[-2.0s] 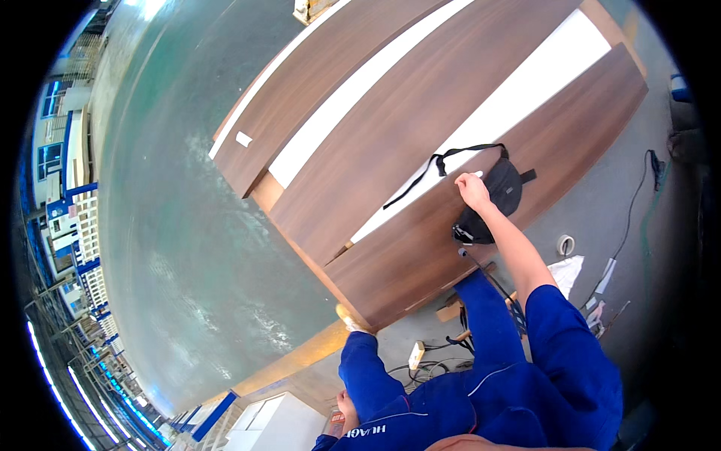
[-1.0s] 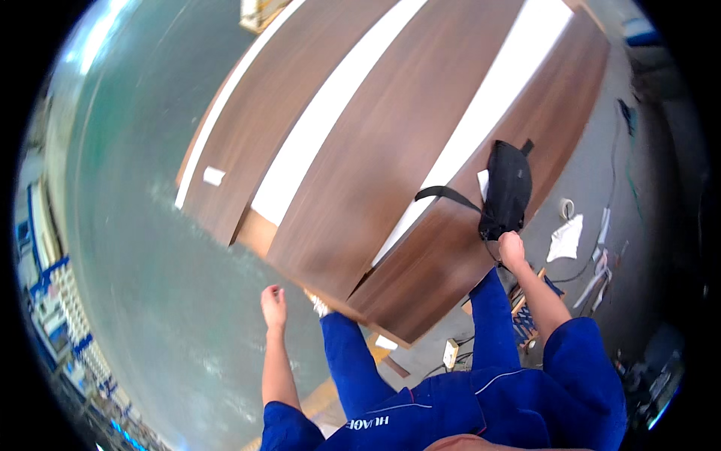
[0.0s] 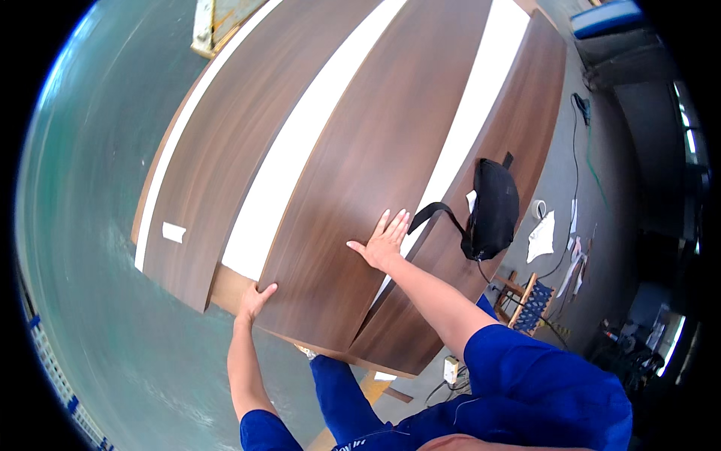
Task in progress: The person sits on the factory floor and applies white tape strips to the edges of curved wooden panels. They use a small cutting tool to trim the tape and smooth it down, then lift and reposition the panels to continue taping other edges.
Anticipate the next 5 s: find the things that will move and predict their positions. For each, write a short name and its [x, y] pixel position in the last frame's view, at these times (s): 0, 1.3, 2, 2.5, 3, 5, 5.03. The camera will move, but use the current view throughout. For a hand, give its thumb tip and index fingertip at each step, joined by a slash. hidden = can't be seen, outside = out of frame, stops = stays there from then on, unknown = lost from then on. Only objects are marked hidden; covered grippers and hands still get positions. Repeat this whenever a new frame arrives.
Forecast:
black waist bag: [493, 209] [493, 209] [492, 210] [474, 211] [484, 204] [591, 193] [591, 194]
wide brown wooden panel: [366, 169] [440, 147] [480, 97] [455, 102] [446, 115] [498, 96] [504, 98]
left hand: [274, 286]/[261, 288] [349, 370]/[326, 375] [383, 313]/[358, 293] [390, 263]/[364, 259] [391, 268]/[367, 264] [475, 196]/[464, 177] [485, 194]/[479, 176]

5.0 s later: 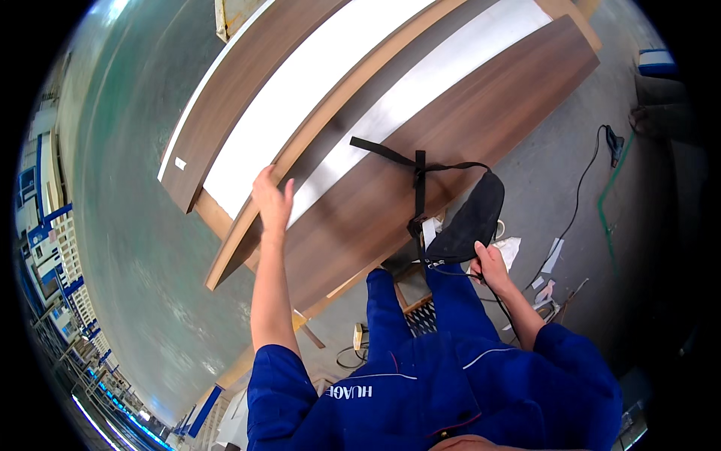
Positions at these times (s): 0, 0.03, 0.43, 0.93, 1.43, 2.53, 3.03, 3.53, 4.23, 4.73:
black waist bag: [471, 222] [470, 224] [457, 227] [453, 233] [431, 200] [553, 267] [592, 243] [625, 218] [649, 180] [642, 161]
wide brown wooden panel: [338, 107] [336, 110] [318, 129] [318, 129] [318, 129] [318, 129] [438, 14] outside outside outside
white paper label strip: [429, 231] [429, 231] [419, 236] [395, 217] [330, 260] [273, 107] [357, 31] outside outside outside
left hand: [293, 184]/[277, 169] [297, 184]/[285, 170] [406, 232]/[409, 242] [392, 224]/[396, 226] [321, 268]/[326, 264] [274, 120]/[273, 112] [356, 54]/[337, 43] outside outside outside
right hand: [477, 242]/[478, 266] [476, 243]/[477, 267] [464, 253]/[465, 271] [458, 260]/[461, 276] [427, 216]/[433, 235] [543, 280]/[538, 292] [590, 260]/[587, 269] [625, 236]/[623, 238] [650, 198]/[650, 204] [642, 181]/[645, 187]

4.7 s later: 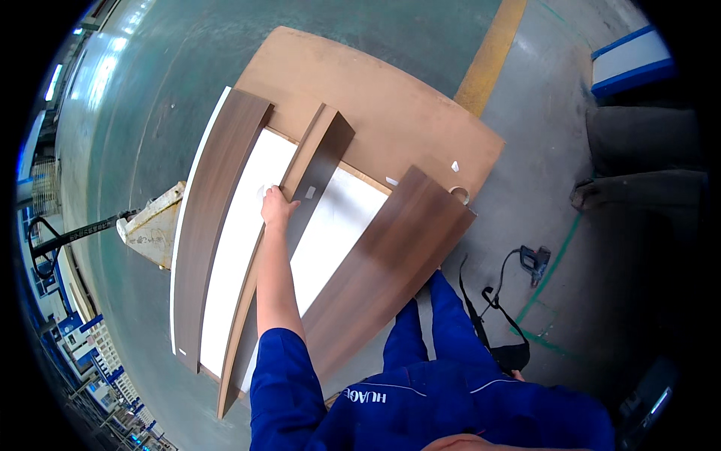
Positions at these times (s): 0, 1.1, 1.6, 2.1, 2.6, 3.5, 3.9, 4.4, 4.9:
black waist bag: [509, 356] [517, 339] [521, 336] [521, 323] [524, 319] [542, 248] [459, 323] [360, 382] [317, 397]
wide brown wooden panel: [270, 239] [287, 246] [304, 263] [302, 271] [255, 305] stops
white paper label strip: [266, 192] [297, 196] [312, 211] [315, 215] [305, 222] [295, 347] [412, 407] [387, 438] outside
left hand: [297, 204]/[276, 192] [318, 216]/[307, 201] [334, 231]/[326, 215] [338, 224]/[327, 215] [292, 222]/[292, 215] [300, 353]/[287, 352] [413, 408]/[410, 407] [385, 437]/[384, 436] outside
right hand: [511, 369]/[509, 379] [521, 353]/[518, 366] [525, 352]/[522, 365] [524, 337]/[523, 350] [528, 332]/[527, 345] [507, 253]/[508, 267] [444, 272]/[449, 286] [341, 362]/[349, 370] [320, 390]/[325, 395]

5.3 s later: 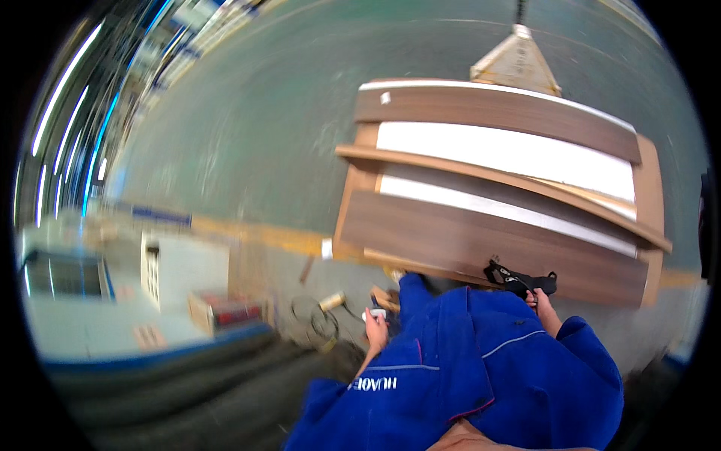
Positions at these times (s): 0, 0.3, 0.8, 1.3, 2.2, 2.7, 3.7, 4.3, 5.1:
black waist bag: [524, 283] [512, 300] [487, 281] [483, 263] [454, 259] stops
white paper label strip: [375, 315] [339, 268] [346, 250] [344, 254] [412, 278] [399, 274] [388, 276] [346, 241] [341, 240]
left hand: [381, 317]/[366, 310] [343, 279]/[332, 264] [346, 265]/[342, 248] [341, 260]/[336, 247] [409, 280]/[411, 260] [397, 277]/[398, 257] [391, 275]/[390, 266] [336, 239]/[332, 236] [343, 240]/[331, 236]
right hand: [533, 287]/[525, 292] [516, 301]/[508, 304] [489, 288]/[480, 296] [487, 267]/[478, 277] [429, 278]/[440, 265] [412, 275]/[412, 266] [401, 268]/[398, 265] [438, 259]/[433, 257] [455, 271]/[452, 269]

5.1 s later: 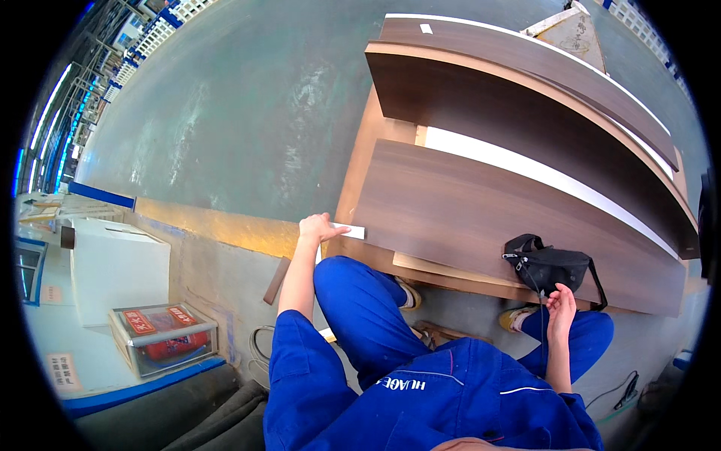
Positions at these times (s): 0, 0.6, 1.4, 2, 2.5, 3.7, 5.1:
roll of white tape: hidden hidden [532, 369] [532, 369] [532, 369] [643, 266] [480, 290]
small black cutting tool: hidden hidden [523, 368] [508, 377] [493, 388] hidden hidden
left hand: [349, 231]/[325, 224] [324, 210]/[321, 201] [312, 251]/[296, 232] [304, 254]/[283, 232] [315, 261]/[291, 240] [505, 322]/[515, 310] [463, 291]/[458, 290]
right hand: [565, 288]/[557, 284] [629, 341]/[625, 333] [516, 380]/[511, 381] [498, 384]/[497, 384] [486, 400]/[483, 403] [644, 286]/[646, 276] [494, 341]/[503, 318]

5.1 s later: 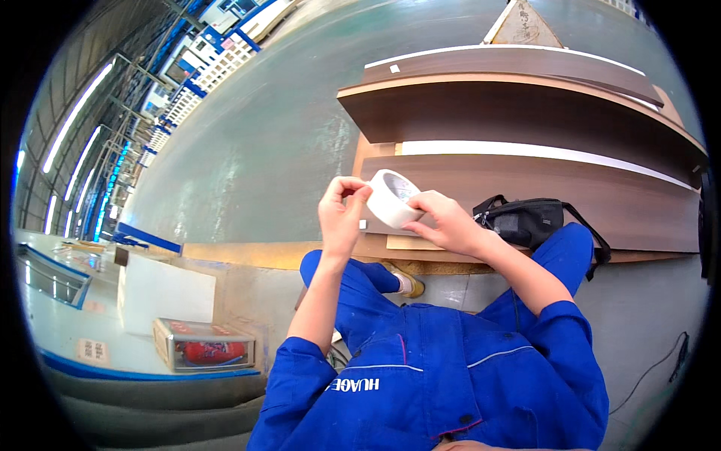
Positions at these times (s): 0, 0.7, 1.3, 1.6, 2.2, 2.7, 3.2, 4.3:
roll of white tape: [393, 198] [417, 209] [426, 160] [481, 136] [498, 118] [493, 102] [479, 96] [477, 92]
left hand: [367, 189]/[363, 189] [390, 186]/[384, 185] [345, 147]/[346, 147] [340, 132]/[341, 134] [328, 139]/[327, 140] [341, 109]/[342, 108] [341, 106]/[341, 104] [340, 103]/[341, 101]
right hand: [408, 228]/[410, 210] [442, 237]/[442, 220] [420, 178]/[430, 160] [474, 150]/[493, 140] [487, 131]/[504, 126] [492, 113]/[502, 109] [491, 99]/[501, 101] [493, 92]/[505, 97]

